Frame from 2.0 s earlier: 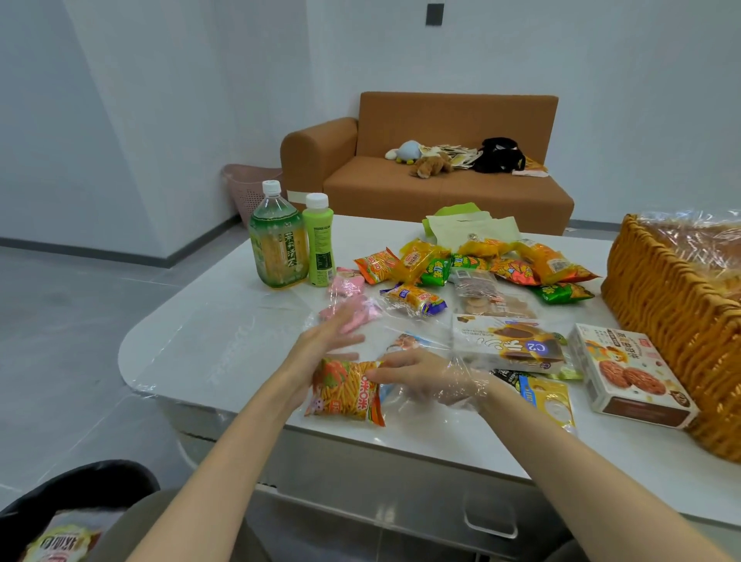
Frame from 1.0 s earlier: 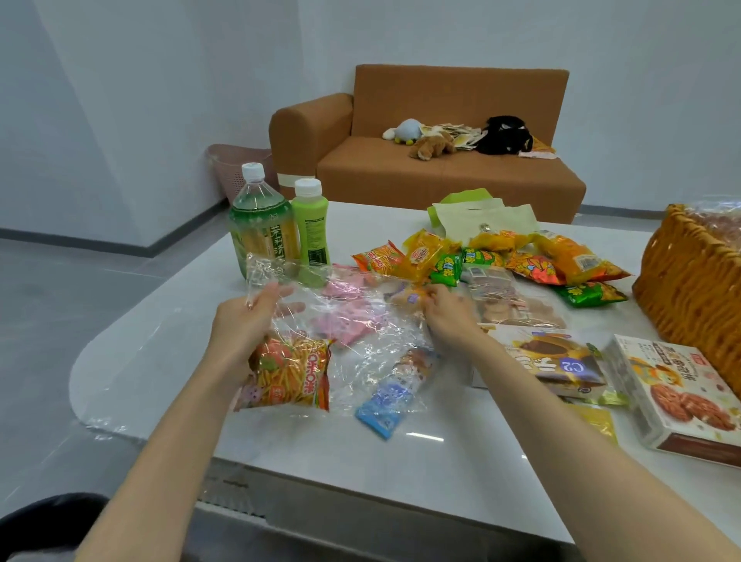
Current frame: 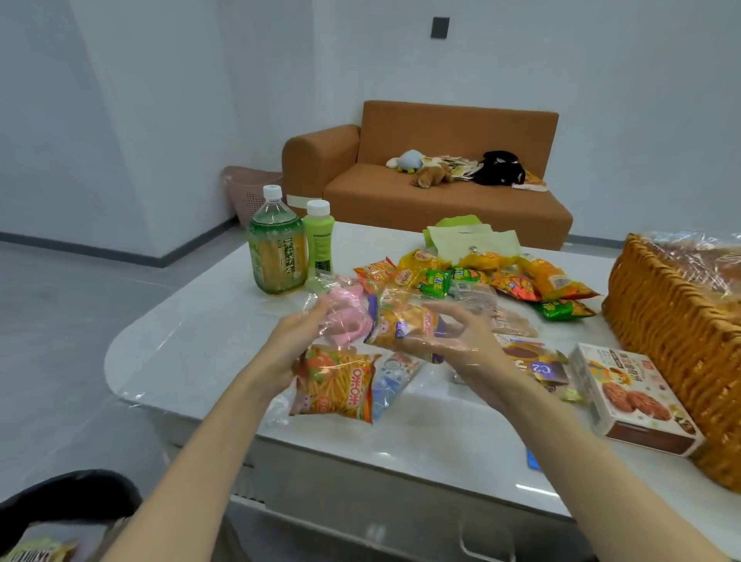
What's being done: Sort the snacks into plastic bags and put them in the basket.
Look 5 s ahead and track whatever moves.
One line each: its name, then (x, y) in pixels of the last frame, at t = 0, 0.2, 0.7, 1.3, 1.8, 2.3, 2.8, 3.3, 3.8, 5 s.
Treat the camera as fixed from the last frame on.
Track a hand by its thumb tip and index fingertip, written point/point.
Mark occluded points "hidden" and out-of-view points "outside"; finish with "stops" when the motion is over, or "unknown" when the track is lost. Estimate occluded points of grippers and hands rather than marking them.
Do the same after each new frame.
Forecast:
clear plastic bag: (365, 345) (403, 362) (396, 364) (405, 369) (399, 380) (402, 377) (347, 359) (337, 360) (338, 357) (336, 338)
orange fries snack pack: (336, 384) (356, 402) (364, 400) (362, 403) (351, 414) (354, 406) (304, 388) (291, 382) (306, 368) (300, 364)
orange snack pack with purple edges: (403, 322) (384, 331) (372, 344) (380, 352) (368, 361) (372, 352) (323, 336) (314, 333) (326, 323) (308, 309)
orange snack pack with red edges: (377, 275) (377, 275) (377, 275) (377, 275) (377, 275) (377, 275) (377, 275) (377, 275) (369, 276) (463, 306)
left hand: (331, 292)/(348, 305) (351, 299)/(371, 321) (371, 296)/(379, 310) (361, 296)/(380, 305) (345, 310)/(358, 320) (363, 315)/(369, 328) (304, 292)/(313, 300) (299, 292)/(305, 309) (314, 286)/(316, 302) (289, 281)/(296, 297)
right hand: (405, 343)/(417, 304) (381, 357)/(390, 319) (383, 335)/(379, 323) (393, 345)/(394, 337) (377, 361)/(379, 358) (389, 352)/(390, 364) (425, 338)/(420, 329) (419, 288)/(418, 280) (375, 270)/(368, 252) (447, 304)/(462, 284)

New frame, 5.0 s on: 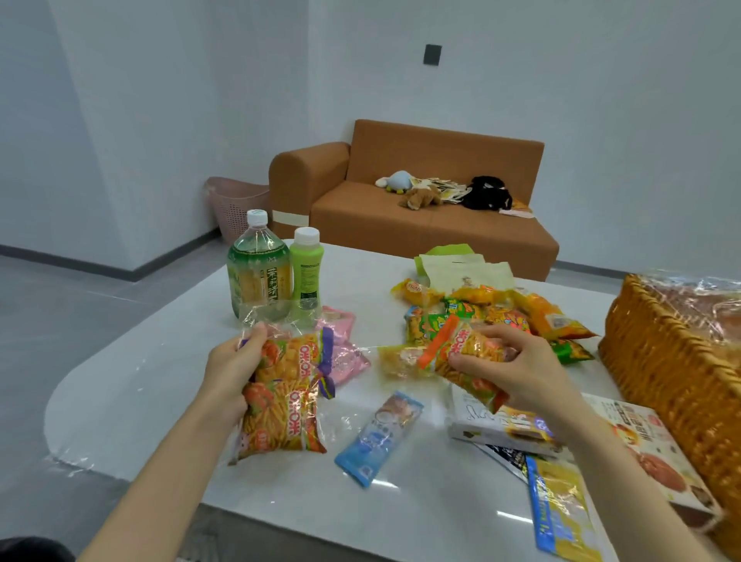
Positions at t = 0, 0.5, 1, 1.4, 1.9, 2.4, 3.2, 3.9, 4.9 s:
clear plastic bag: (322, 388) (372, 435) (375, 433) (397, 442) (417, 447) (425, 445) (447, 428) (445, 429) (401, 451)
orange fries snack pack: (280, 419) (316, 469) (336, 475) (349, 508) (374, 521) (379, 508) (406, 493) (407, 490) (352, 494)
orange snack pack with purple edges: (292, 357) (338, 399) (346, 401) (366, 433) (386, 448) (390, 440) (408, 432) (409, 435) (364, 424)
orange snack pack with red edges: (467, 359) (427, 392) (427, 378) (425, 400) (425, 407) (419, 395) (411, 378) (401, 381) (354, 382)
left hand: (271, 322)/(279, 340) (318, 348)/(333, 358) (337, 347)/(344, 338) (388, 413)/(359, 348) (403, 391)/(393, 373) (407, 406)/(398, 378) (436, 410)/(401, 375) (439, 414)/(415, 373) (370, 385)/(353, 386)
right hand: (450, 360)/(464, 333) (424, 390)/(430, 362) (448, 383)/(449, 361) (436, 400)/(432, 390) (446, 401)/(432, 382) (437, 390)/(427, 389) (436, 371)/(439, 379) (431, 372)/(419, 383) (505, 348)/(428, 378)

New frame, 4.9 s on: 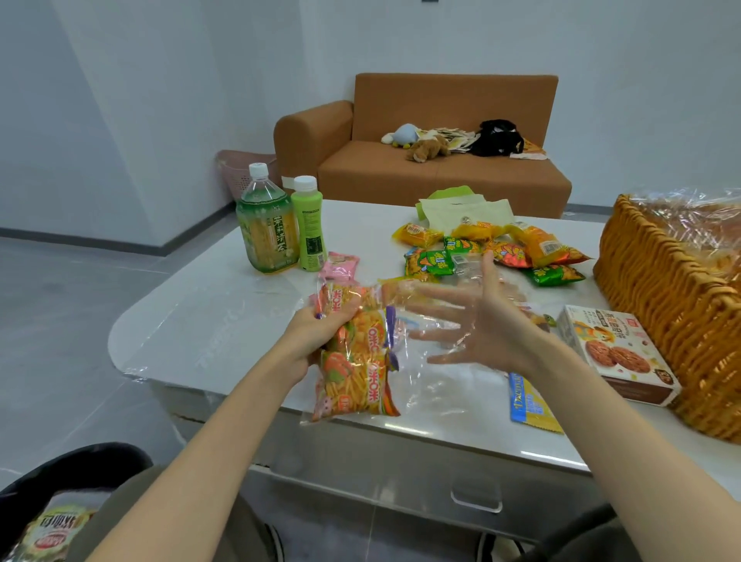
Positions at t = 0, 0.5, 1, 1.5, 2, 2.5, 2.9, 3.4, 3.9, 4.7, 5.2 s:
clear plastic bag: (391, 350) (350, 354) (271, 356) (262, 344) (268, 358) (277, 336) (277, 331) (278, 331) (298, 327) (355, 331) (368, 327)
orange fries snack pack: (354, 387) (315, 384) (223, 392) (221, 376) (218, 382) (240, 358) (241, 351) (240, 354) (255, 357) (327, 370) (332, 369)
orange snack pack with purple edges: (361, 334) (322, 336) (236, 342) (233, 329) (251, 340) (268, 315) (271, 312) (268, 312) (269, 310) (331, 321) (336, 316)
orange snack pack with red edges: (350, 299) (308, 305) (227, 307) (222, 296) (247, 305) (260, 284) (262, 279) (260, 279) (257, 276) (317, 282) (323, 275)
pink packet: (334, 294) (334, 294) (334, 294) (334, 294) (323, 296) (344, 243) (336, 251) (347, 242) (401, 224) (443, 306) (426, 331)
pink packet: (340, 267) (340, 267) (340, 267) (340, 267) (340, 267) (340, 267) (332, 270) (338, 261) (379, 237) (419, 318) (389, 341)
light blue snack bar packet: (398, 342) (398, 342) (363, 358) (401, 348) stops
left hand: (363, 299)/(352, 306) (331, 307)/(315, 322) (245, 313)/(238, 327) (241, 301)/(227, 316) (264, 312)/(248, 320) (276, 287)/(262, 298) (279, 284)/(265, 294) (277, 286)/(264, 292) (273, 283)/(268, 294) (332, 294)/(325, 294) (335, 288)/(330, 286)
right hand: (475, 255)/(412, 290) (419, 310)/(421, 297) (375, 348)/(354, 340) (367, 289)/(355, 276) (328, 307)/(334, 278) (356, 254)/(363, 244) (328, 262)/(363, 256) (335, 261)/(353, 261) (403, 236)/(398, 241) (430, 311)/(435, 305) (414, 333)/(406, 324)

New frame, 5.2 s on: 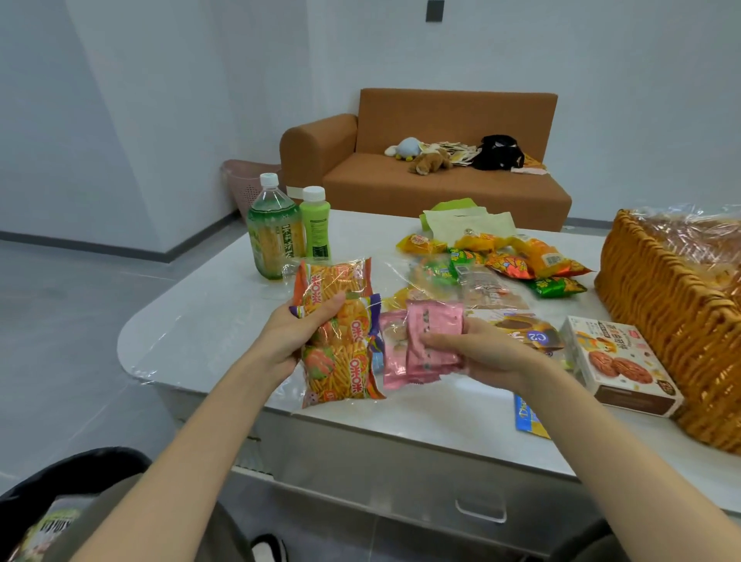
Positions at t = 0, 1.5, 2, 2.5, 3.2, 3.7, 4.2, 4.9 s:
clear plastic bag: (376, 334) (374, 367) (381, 367) (375, 371) (346, 368) (341, 368) (337, 370) (353, 373)
orange fries snack pack: (340, 374) (344, 401) (331, 399) (317, 394) (298, 386) (296, 386) (297, 390) (310, 398)
orange snack pack with purple edges: (345, 322) (348, 348) (330, 353) (325, 352) (310, 347) stops
orange snack pack with red edges: (333, 282) (339, 322) (336, 322) (334, 323) (318, 323) (324, 324) (324, 324) (310, 320)
pink packet: (435, 337) (400, 376) (404, 377) (393, 382) (368, 394) (371, 400) (372, 401) (368, 387)
pink packet: (397, 348) (381, 385) hidden hidden hidden hidden hidden hidden
white and brown C2 biscuit box: (515, 330) (515, 330) (515, 330) (515, 330) (498, 333) (598, 321) (609, 345) (609, 345)
flat yellow and blue packet: (533, 414) (533, 414) (533, 414) (538, 401) (546, 404) (546, 404) (548, 408) (510, 363)
left hand: (345, 295)/(339, 293) (390, 355)/(367, 311) (422, 355)/(393, 312) (416, 363)/(394, 317) (412, 356)/(396, 313) (429, 341)/(424, 316) (421, 340)/(422, 317) (375, 331)/(371, 305)
right hand: (422, 340)/(413, 332) (412, 370)/(426, 384) (442, 371)/(428, 370) (504, 398)/(519, 360) (464, 357)/(469, 300) (531, 311)/(556, 278) (506, 366)/(526, 353) (506, 354)/(516, 329)

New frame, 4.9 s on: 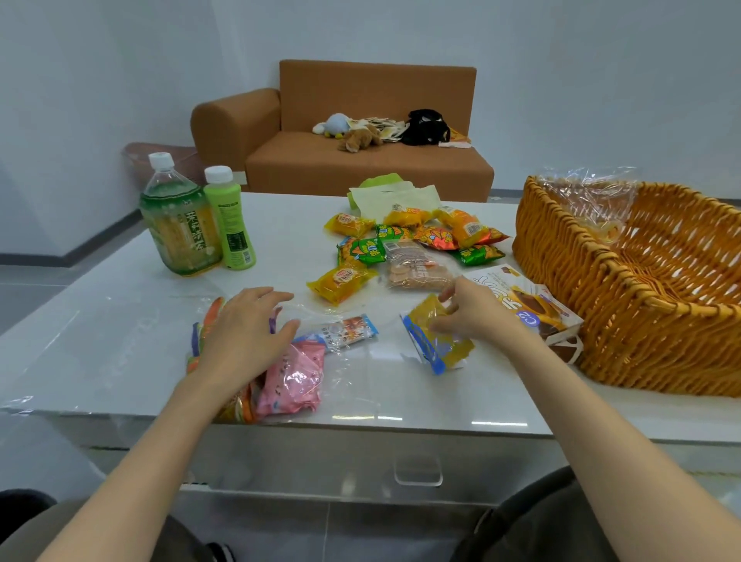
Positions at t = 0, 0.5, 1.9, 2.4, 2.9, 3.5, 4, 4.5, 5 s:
orange fries snack pack: (229, 400) (212, 393) (225, 399) (230, 398) (229, 397) (220, 398) (225, 399) (227, 400) (218, 401)
orange snack pack with purple edges: (220, 345) (223, 343) (241, 349) (245, 350) (247, 347) (242, 346) (243, 345) (243, 345) (235, 346)
orange snack pack with red edges: (222, 315) (228, 315) (250, 321) (252, 321) (250, 320) (246, 320) (247, 320) (247, 320) (238, 320)
flat yellow and blue packet: (438, 334) (426, 341) (334, 368) (343, 364) (337, 365) (327, 367) (325, 363) (331, 366) (322, 357)
left hand: (297, 319)/(292, 291) (343, 355)/(312, 292) (260, 324)/(240, 295) (260, 322)/(247, 298) (258, 321)/(244, 299) (254, 323)/(245, 300) stops
right hand: (432, 325)/(440, 300) (408, 337)/(443, 333) (322, 368)/(318, 359) (337, 360)/(339, 345) (335, 365)/(349, 359) (316, 373)/(324, 366) (318, 367)/(337, 372) (330, 359)/(340, 359) (331, 347)/(331, 352)

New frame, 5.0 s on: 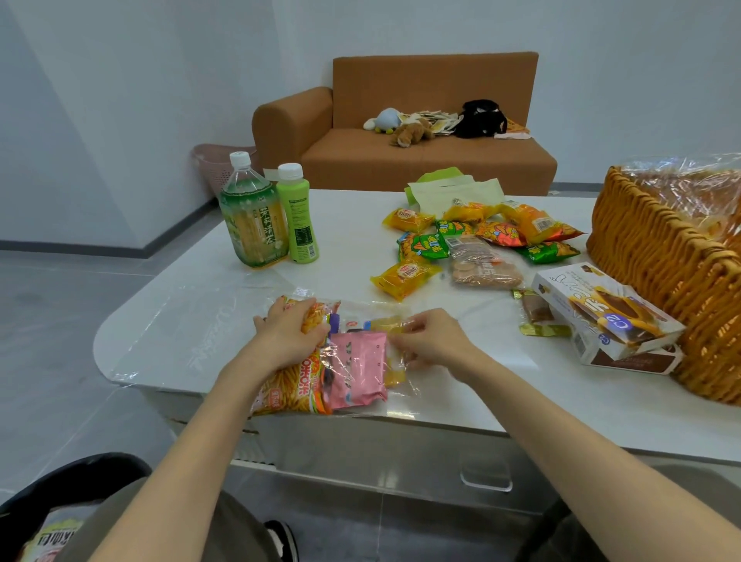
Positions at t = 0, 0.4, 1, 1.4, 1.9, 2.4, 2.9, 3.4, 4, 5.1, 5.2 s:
orange fries snack pack: (292, 388) (293, 386) (298, 390) (296, 394) (298, 393) (293, 394) (294, 394) (290, 393) (298, 398) (307, 395) (305, 393)
orange snack pack with purple edges: (307, 336) (310, 335) (311, 339) (310, 341) (313, 340) (309, 342) (310, 343) (307, 343) (304, 344) (293, 343) (291, 341)
orange snack pack with red edges: (309, 312) (311, 312) (307, 312) (307, 310) (309, 309) (306, 310) (315, 317) (312, 317) (299, 312) (291, 312) (290, 311)
pink packet: (358, 369) (358, 366) (358, 367) (358, 373) (360, 374) (360, 377) (354, 380) (349, 377) (349, 381) (355, 376) (355, 376)
light blue snack bar packet: (388, 324) (388, 324) (388, 324) (388, 324) (388, 324) (388, 324) (388, 324) (388, 324) (399, 332) (484, 343) (484, 343)
left hand: (325, 320)/(311, 295) (328, 319)/(314, 293) (366, 333)/(333, 294) (365, 358)/(337, 296) (368, 357)/(340, 297) (365, 352)/(335, 297) (342, 329)/(320, 294) (339, 327)/(315, 294) (371, 344)/(337, 297) (378, 313)/(352, 283) (373, 316)/(354, 290)
right hand: (399, 341)/(401, 346) (391, 360)/(391, 361) (397, 338)/(395, 337) (359, 325)/(366, 331) (395, 335)/(397, 338) (386, 336)/(385, 342) (385, 380)/(375, 379) (365, 380)/(368, 377) (405, 329)/(403, 303) (433, 288)/(416, 262) (429, 288)/(403, 256)

